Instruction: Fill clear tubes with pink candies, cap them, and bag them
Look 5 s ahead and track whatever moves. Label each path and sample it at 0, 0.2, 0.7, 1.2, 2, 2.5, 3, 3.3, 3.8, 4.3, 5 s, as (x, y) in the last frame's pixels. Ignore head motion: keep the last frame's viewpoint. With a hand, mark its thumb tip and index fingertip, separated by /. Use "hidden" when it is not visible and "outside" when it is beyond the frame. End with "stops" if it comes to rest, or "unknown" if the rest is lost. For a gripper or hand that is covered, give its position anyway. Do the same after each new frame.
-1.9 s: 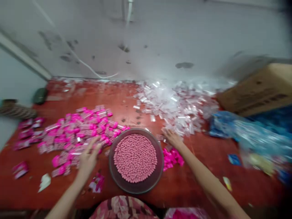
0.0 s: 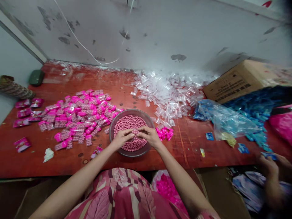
clear candy tube: (135, 131) (135, 133) (137, 134) (152, 131) (146, 134) (144, 132) (138, 131) (139, 133) (137, 129) (140, 136) hidden
pink tube cap: hidden hidden hidden (161, 136) (151, 131) (149, 129) (143, 131) (143, 133) (143, 126) (144, 134) hidden
left hand: (134, 134)/(136, 130) (133, 135)/(135, 131) (136, 135)/(137, 132) (150, 134)/(151, 131) (147, 137)/(150, 133) (142, 136)/(145, 130) (139, 132)/(143, 129) (140, 133)/(144, 130) (138, 129)/(141, 124) (140, 136)/(144, 131) (98, 109)/(93, 105)
right hand: (138, 134)/(137, 131) (136, 138)/(136, 135) (161, 136)/(160, 134) (163, 137)/(160, 133) (156, 134)/(155, 131) (152, 132)/(149, 124) (146, 134)/(143, 127) (146, 137)/(142, 129) (154, 135)/(150, 125) (146, 133)/(140, 133) (149, 104)/(148, 104)

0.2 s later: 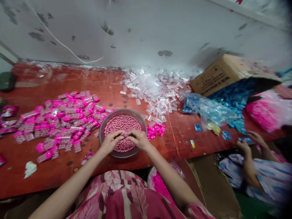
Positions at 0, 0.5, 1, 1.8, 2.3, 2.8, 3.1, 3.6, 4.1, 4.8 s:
clear candy tube: (125, 134) (128, 134) (142, 130) (136, 134) (133, 133) (127, 132) (128, 134) (125, 130) (129, 138) hidden
pink tube cap: hidden hidden (152, 133) (140, 131) (138, 129) (132, 131) (132, 134) (131, 127) (133, 135) hidden
left hand: (123, 136)/(125, 132) (127, 136)/(128, 132) (140, 133)/(141, 130) (136, 138)/(139, 132) (131, 137)/(134, 130) (128, 133)/(132, 129) (129, 134)/(133, 130) (126, 130)/(130, 125) (129, 137)/(133, 132) (82, 113)/(76, 108)
right hand: (127, 139)/(127, 136) (154, 133)/(152, 131) (154, 134)/(151, 131) (145, 133)/(144, 130) (141, 132)/(137, 124) (136, 134)/(132, 128) (135, 137)/(130, 130) (143, 135)/(139, 124) (135, 134)/(129, 134) (139, 102)/(138, 103)

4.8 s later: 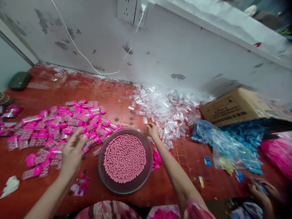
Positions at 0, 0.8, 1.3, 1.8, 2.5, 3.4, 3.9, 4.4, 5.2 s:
clear candy tube: hidden hidden (131, 144) (114, 158) (123, 168) (136, 177) (152, 179) (149, 175) (140, 182)
pink tube cap: hidden hidden hidden hidden hidden hidden (157, 175) (154, 187) (145, 180)
left hand: (86, 135)/(82, 127) (117, 150)/(119, 147) (114, 150)/(116, 147) (96, 169)/(99, 160) (124, 174)/(127, 163) (137, 180)/(137, 172) (154, 186)/(153, 178) (149, 183)/(145, 170) (140, 184)/(143, 178)
right hand: (148, 124)/(146, 124) (148, 122)/(145, 122) (136, 143)/(133, 142) (114, 158)/(113, 158) (138, 164)/(138, 153) (148, 169)/(147, 167) (156, 178)/(157, 168) (156, 182)/(150, 178) (148, 186)/(143, 176)

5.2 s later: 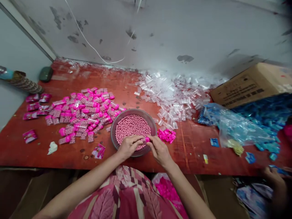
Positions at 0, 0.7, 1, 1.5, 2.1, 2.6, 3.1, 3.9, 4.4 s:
clear candy tube: (143, 141) (136, 136) (132, 134) (135, 138) (107, 108) hidden hidden hidden hidden
pink tube cap: (147, 139) (142, 135) (137, 132) (139, 137) (110, 103) hidden hidden hidden hidden
clear candy tube: hidden hidden hidden hidden hidden hidden (137, 130) (128, 134) (132, 139)
left hand: (142, 141)/(146, 139) (136, 136)/(138, 132) (132, 134)/(134, 131) (133, 138)/(136, 135) (107, 111)/(104, 106) (123, 123)/(124, 121) (119, 131)/(121, 128) (127, 138)/(130, 134) (130, 141)/(132, 137)
right hand: (149, 144)/(146, 136) (153, 140)/(150, 132) (149, 136)/(143, 134) (142, 133)/(135, 136) (152, 125)/(149, 124) (163, 126)/(163, 126) (136, 133)/(134, 134) (130, 139)/(130, 130) (134, 142)/(134, 140)

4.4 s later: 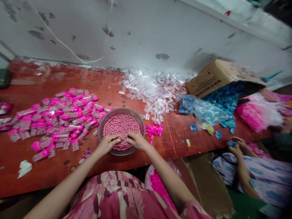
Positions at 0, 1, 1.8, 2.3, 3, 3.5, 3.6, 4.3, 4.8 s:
clear candy tube: (122, 137) (130, 136) (130, 141) (126, 132) (123, 134) hidden hidden hidden hidden
pink tube cap: hidden (149, 127) (135, 140) (132, 130) (127, 132) hidden hidden hidden hidden
clear candy tube: hidden hidden hidden hidden hidden hidden hidden (118, 126) (112, 131)
left hand: (120, 140)/(122, 136) (133, 136)/(134, 133) (132, 140)/(136, 138) (126, 131)/(129, 127) (123, 133)/(127, 130) (87, 106)/(80, 101) (97, 112)/(94, 108) (97, 135)/(99, 131) (110, 135)/(110, 128)
right hand: (125, 141)/(124, 139) (151, 128)/(150, 126) (138, 142)/(134, 138) (140, 134)/(136, 127) (126, 129)/(124, 132) (147, 113)/(148, 114) (146, 115)/(148, 115) (119, 128)/(117, 130) (113, 135)/(114, 132)

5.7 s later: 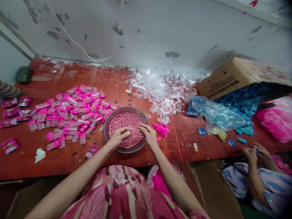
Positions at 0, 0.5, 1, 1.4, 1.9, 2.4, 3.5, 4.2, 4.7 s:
clear candy tube: (129, 130) (131, 133) (136, 134) (140, 131) (133, 133) (130, 136) (128, 136) hidden hidden
pink tube cap: (159, 139) (159, 139) (157, 138) (144, 134) (143, 131) (135, 135) (133, 133) hidden hidden
left hand: (130, 132)/(131, 129) (130, 135)/(131, 131) (137, 136)/(139, 133) (140, 134)/(142, 130) (132, 136)/(135, 132) (131, 137)/(136, 133) (128, 134)/(132, 130) (96, 111)/(91, 105) (115, 117)/(116, 115)
right hand: (141, 128)/(140, 124) (162, 140)/(162, 140) (158, 137)/(157, 135) (144, 138)/(144, 133) (142, 135)/(142, 127) (136, 139)/(137, 138) (134, 132)/(129, 131) (149, 112)/(148, 110) (144, 116)/(143, 114)

